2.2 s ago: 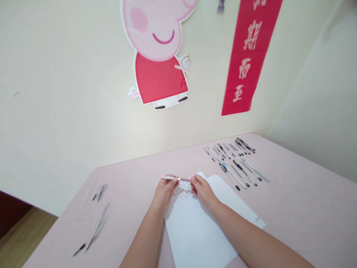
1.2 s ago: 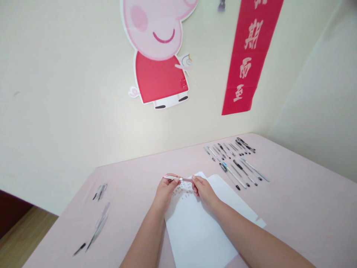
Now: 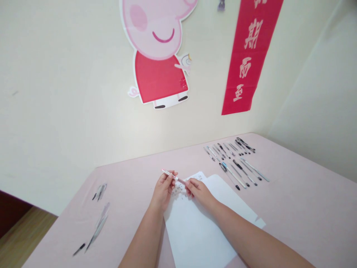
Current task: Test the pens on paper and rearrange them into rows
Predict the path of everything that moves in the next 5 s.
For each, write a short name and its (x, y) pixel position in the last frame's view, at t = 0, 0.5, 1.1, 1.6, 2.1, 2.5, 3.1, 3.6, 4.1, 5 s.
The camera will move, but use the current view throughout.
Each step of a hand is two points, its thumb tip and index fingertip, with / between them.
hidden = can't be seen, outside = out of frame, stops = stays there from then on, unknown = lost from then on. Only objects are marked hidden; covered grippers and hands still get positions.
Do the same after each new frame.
white and pink pen: (175, 178) (172, 181) (173, 182) (180, 186) (209, 167) (205, 175) (213, 175) (206, 184) stops
left hand: (173, 175)/(174, 173) (158, 171)/(167, 175) (160, 172)/(168, 177) (165, 171)/(179, 178) (177, 179)/(181, 183) (179, 182)/(182, 186) (179, 182)/(183, 186) (179, 182)/(183, 186) (181, 188)/(186, 189) (181, 194)/(190, 196)
right hand: (186, 182)/(187, 191) (192, 177)/(187, 182) (190, 179)/(187, 181) (185, 192)/(184, 192) (199, 170)/(200, 173) (193, 180)/(193, 181) (198, 181)/(201, 184) (195, 191)/(195, 191) stops

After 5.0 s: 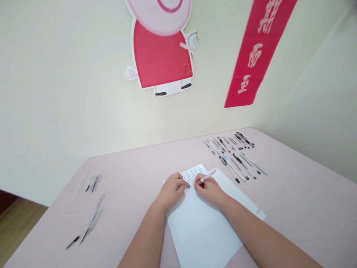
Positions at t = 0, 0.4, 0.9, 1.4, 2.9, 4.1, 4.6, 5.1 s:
white and pink pen: (206, 177) (206, 177) (208, 176) (207, 177) (213, 174) (208, 182) (208, 183) (206, 178)
left hand: (182, 187)/(190, 188) (182, 186)/(190, 188) (181, 187)/(190, 188) (181, 187)/(190, 188) (182, 187)/(191, 188) (218, 199)/(217, 194) (219, 201)/(217, 194) (210, 197)/(213, 188)
right hand: (197, 185)/(196, 186) (197, 185)/(196, 186) (198, 184)/(198, 185) (198, 185)/(197, 186) (199, 177)/(198, 176) (201, 177)/(195, 170) (201, 178)/(195, 169) (205, 170)/(204, 161)

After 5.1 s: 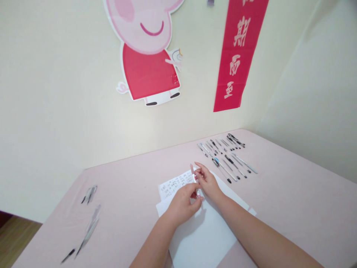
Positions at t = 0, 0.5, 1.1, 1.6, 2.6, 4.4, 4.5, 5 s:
white and pink pen: (196, 181) (192, 178) (214, 167) (215, 168) (217, 173) stops
white paper sheet with writing: (194, 219) (194, 219) (195, 220) (195, 219) (191, 217) (185, 218) stops
clear pen barrel: (96, 213) (96, 213) (96, 213) (96, 213) (96, 213) (96, 213) (98, 212) (108, 207)
left hand: (200, 199)/(203, 190) (197, 202)/(202, 191) (166, 201)/(165, 196) (165, 193)/(158, 176) (159, 198)/(158, 172) unknown
right hand: (197, 173)/(195, 165) (191, 178)/(192, 178) (216, 168)/(218, 170) (218, 170)/(219, 172) (202, 178)/(199, 176) (193, 181)/(190, 172) stops

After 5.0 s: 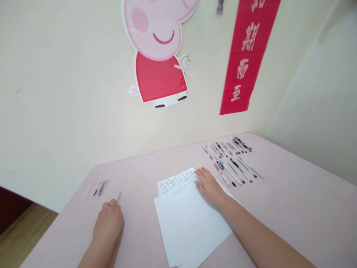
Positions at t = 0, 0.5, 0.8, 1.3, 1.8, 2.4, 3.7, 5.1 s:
clear pen barrel: (118, 199) (152, 182) (155, 180) (155, 180) (155, 180) (155, 180) (155, 180) (145, 186)
small black pen cap: hidden hidden hidden hidden (154, 193) (154, 193) (169, 190) (169, 188)
left hand: (117, 205)/(114, 208) (145, 190)/(148, 190) (150, 185)/(151, 186) (149, 185)/(149, 184) (145, 185)/(145, 183) (145, 183)/(143, 182) (148, 185)/(149, 181) (148, 191)/(144, 191)
right hand: (197, 181)/(194, 173) (197, 181)/(194, 173) (197, 181)/(195, 173) (197, 182)/(194, 173) (186, 188)/(183, 180) (155, 193)/(155, 194) (170, 192)/(168, 193) (170, 191)/(168, 194)

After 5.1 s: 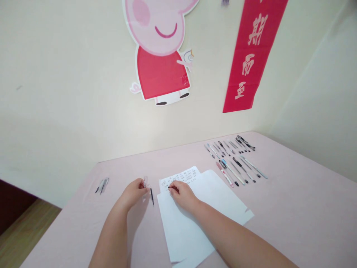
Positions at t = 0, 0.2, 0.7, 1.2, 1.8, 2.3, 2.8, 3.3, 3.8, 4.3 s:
clear pen barrel: (146, 184) (148, 189) (152, 190) (165, 179) (164, 177) (170, 179) stops
small black pen cap: (170, 187) (170, 187) (170, 187) (175, 184) (182, 180) (185, 181) (185, 180) (186, 178) (179, 175) (180, 172)
left hand: (149, 189)/(145, 189) (147, 197)/(147, 196) (149, 197)/(150, 198) (169, 186)/(168, 183) (171, 182)/(168, 179) (169, 179)/(166, 175) (169, 179)/(167, 175) (171, 179)/(169, 176) (169, 179)/(168, 177) (167, 178)/(166, 177)

